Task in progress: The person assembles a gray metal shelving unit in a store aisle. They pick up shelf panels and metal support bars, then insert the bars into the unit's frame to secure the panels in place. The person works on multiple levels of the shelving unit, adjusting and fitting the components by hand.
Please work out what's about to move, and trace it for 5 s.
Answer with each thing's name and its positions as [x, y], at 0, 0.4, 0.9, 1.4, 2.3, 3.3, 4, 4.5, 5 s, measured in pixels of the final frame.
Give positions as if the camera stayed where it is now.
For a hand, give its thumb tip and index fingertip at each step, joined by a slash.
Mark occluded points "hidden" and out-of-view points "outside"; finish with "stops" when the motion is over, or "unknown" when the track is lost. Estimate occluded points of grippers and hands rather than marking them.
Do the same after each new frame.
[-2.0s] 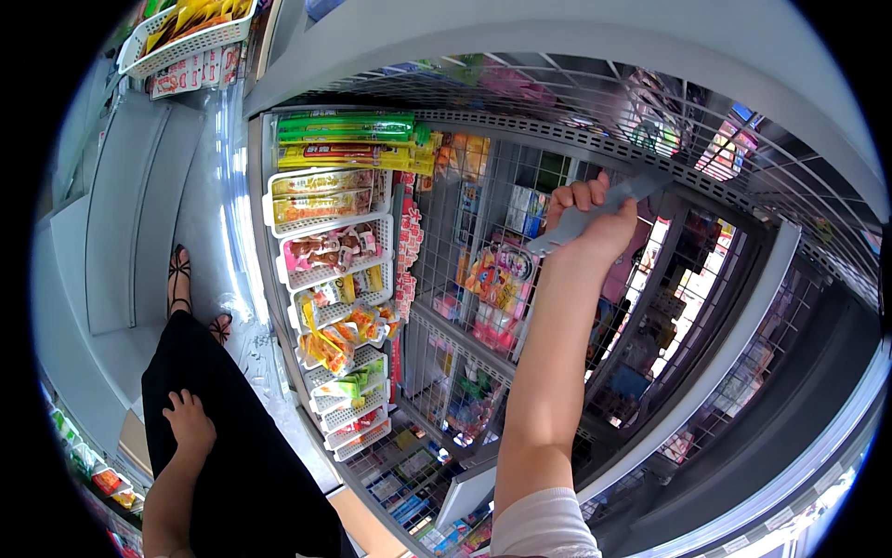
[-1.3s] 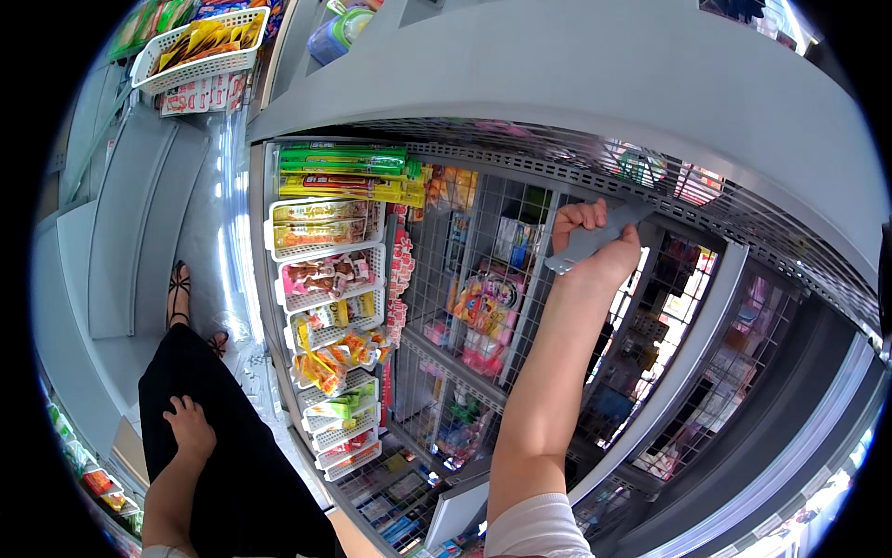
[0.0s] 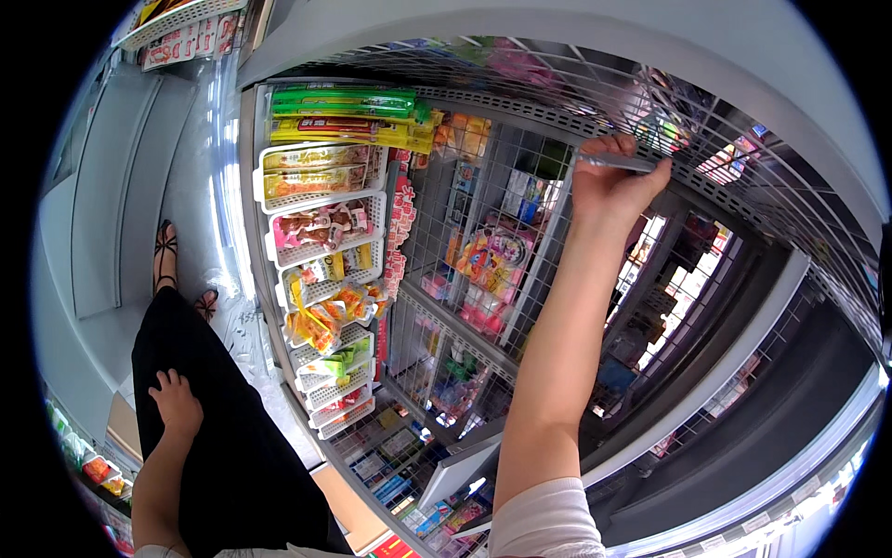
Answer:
gray metal shelf panel: [123, 193] [123, 193] [123, 193] [123, 193] [123, 193] [115, 180] [128, 490] outside outside
gray metal support bracket: [620, 162] [603, 180] [623, 157] [623, 157] hidden hidden hidden hidden hidden
left hand: [192, 400]/[179, 379] [191, 402]/[178, 380] [191, 404]/[179, 381] [196, 407]/[184, 387] [200, 402]/[191, 392] [86, 245]/[77, 247] [128, 514]/[121, 512] outside outside
right hand: [668, 162]/[633, 147] [651, 172]/[605, 155] [257, 307]/[258, 261] [232, 428]/[230, 409] [245, 474]/[270, 479] [255, 456]/[282, 463] [238, 424]/[242, 408] [424, 500]/[460, 490] [404, 496]/[423, 490]

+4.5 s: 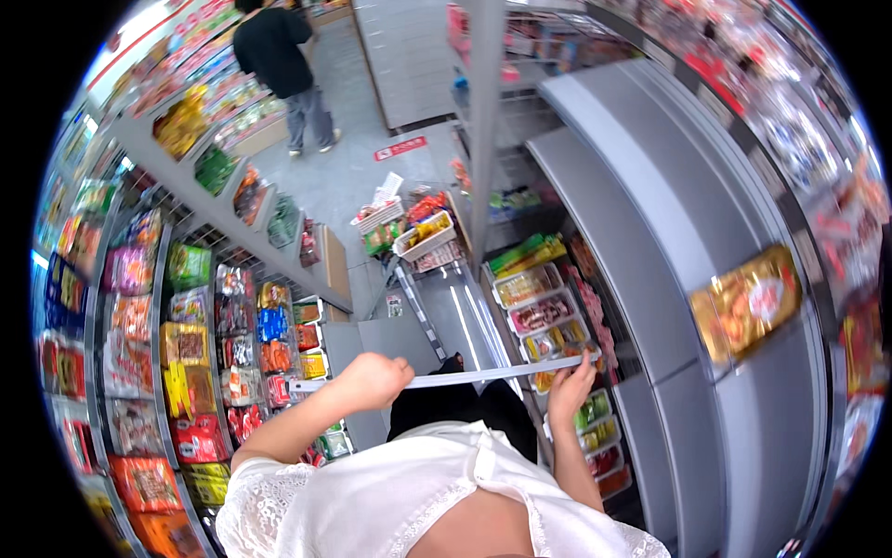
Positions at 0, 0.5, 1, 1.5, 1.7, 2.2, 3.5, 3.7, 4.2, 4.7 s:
gray metal shelf panel: [460, 377] [468, 353] [475, 320] [476, 352] [481, 376] [512, 368] [393, 297] [419, 349] [492, 355] [491, 357]
left hand: [396, 388]/[396, 382] [430, 325]/[436, 319] [437, 261]/[442, 258] [458, 309]/[468, 314] [451, 327]/[463, 333] [440, 283]/[441, 254] [301, 333]/[302, 317] [339, 342]/[349, 327] [470, 244]/[452, 242] [450, 223]/[439, 218]
right hand: [569, 369]/[589, 351] [585, 423]/[601, 416] [509, 495]/[511, 494] [535, 451]/[525, 446] [542, 464]/[536, 460] [590, 475]/[593, 468] [534, 357]/[595, 315] [542, 419]/[556, 390] [604, 432]/[593, 424] [604, 461]/[594, 451]

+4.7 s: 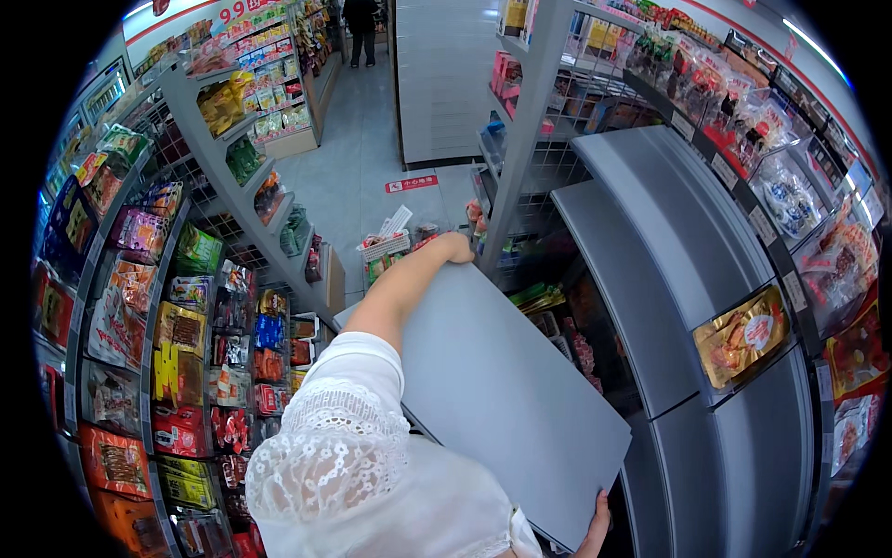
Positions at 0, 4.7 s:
gray metal shelf panel: [495, 391] [585, 330]
left hand: [472, 258]/[459, 252] [593, 323]/[593, 342]
right hand: [604, 490]/[592, 482] [623, 409]/[615, 404]

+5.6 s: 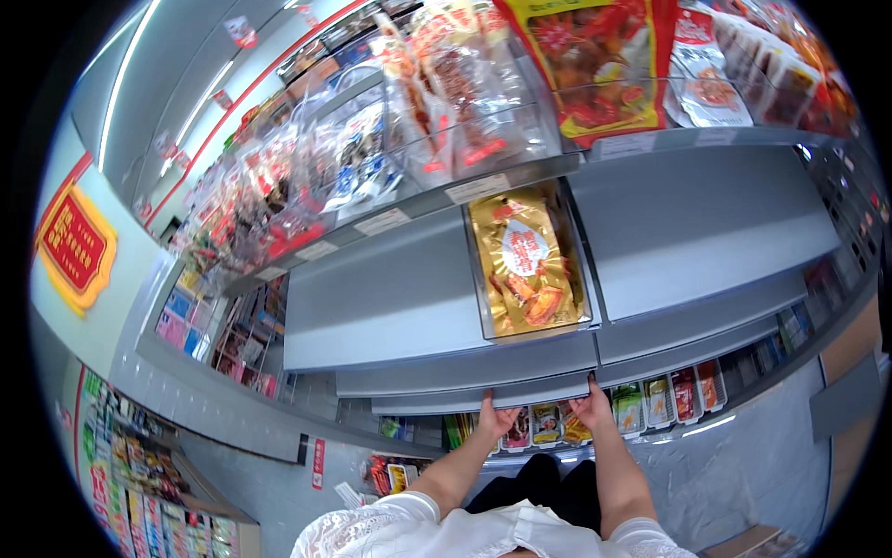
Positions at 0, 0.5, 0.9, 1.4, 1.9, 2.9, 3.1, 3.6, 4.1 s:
gray metal shelf panel: [485, 398] [487, 394] [497, 388] [508, 387] [503, 385] [492, 394] [494, 399] [472, 379] [466, 373]
left hand: [488, 386]/[506, 386] [485, 381]/[503, 382] [477, 385]/[497, 388] [475, 379]/[495, 385] [472, 376]/[491, 380] [478, 389]/[489, 388] [439, 396]/[446, 388] [370, 389]/[379, 375] [380, 385]/[383, 376]
right hand: [591, 376]/[583, 374] [586, 380]/[583, 375] [569, 381]/[566, 377] [580, 378]/[571, 377] [580, 384]/[575, 379] [574, 401]/[576, 385] [579, 401]/[580, 384] [614, 386]/[606, 377] [617, 382]/[612, 366]

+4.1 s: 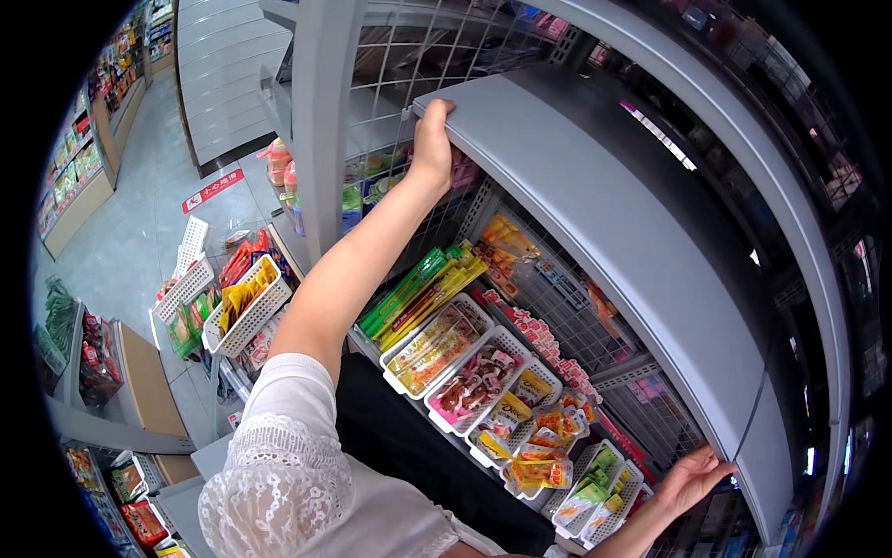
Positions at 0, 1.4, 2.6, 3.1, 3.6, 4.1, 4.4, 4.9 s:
gray metal shelf panel: [634, 237] [630, 227] [684, 308] [741, 359] [746, 366] [762, 370] [744, 358] [770, 362]
left hand: [442, 101]/[456, 105] [439, 101]/[449, 107] [691, 407]/[726, 402] [706, 378]/[746, 394] [711, 381]/[742, 391] [730, 380]/[752, 393] [710, 388]/[729, 392] [732, 371]/[757, 392]
right hand: [733, 466]/[735, 441] [734, 457]/[738, 432] [728, 454]/[736, 424] [729, 426]/[724, 427] [731, 435]/[719, 441] [714, 423]/[700, 425] [722, 433]/[712, 440] [718, 422]/[707, 429]

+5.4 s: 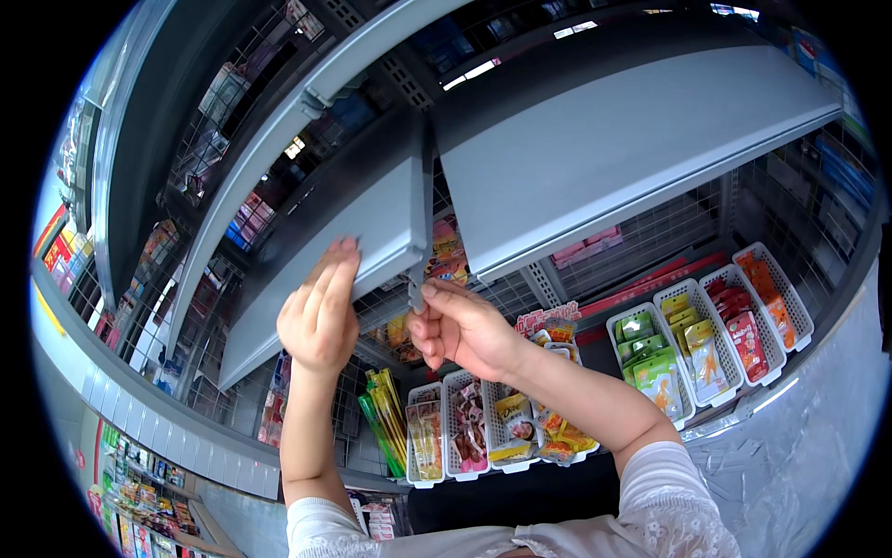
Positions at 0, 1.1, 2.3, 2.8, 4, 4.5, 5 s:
gray metal shelf panel: [321, 237] [336, 248] [296, 298] [287, 303] [260, 331] [261, 332] [258, 348]
gray metal support bracket: [421, 223] [453, 209] hidden hidden hidden hidden hidden
left hand: [328, 290]/[350, 251] [391, 287]/[397, 268] [235, 390]/[243, 374] [239, 369]/[235, 359] [247, 365]/[242, 363] [242, 369]/[236, 365] [244, 371]/[231, 364]
right hand: [430, 285]/[424, 310] [484, 281]/[458, 293] [433, 271]/[432, 274] [273, 346]/[282, 347] [273, 332]/[269, 336] [275, 336]/[272, 339] [276, 341]/[273, 342]

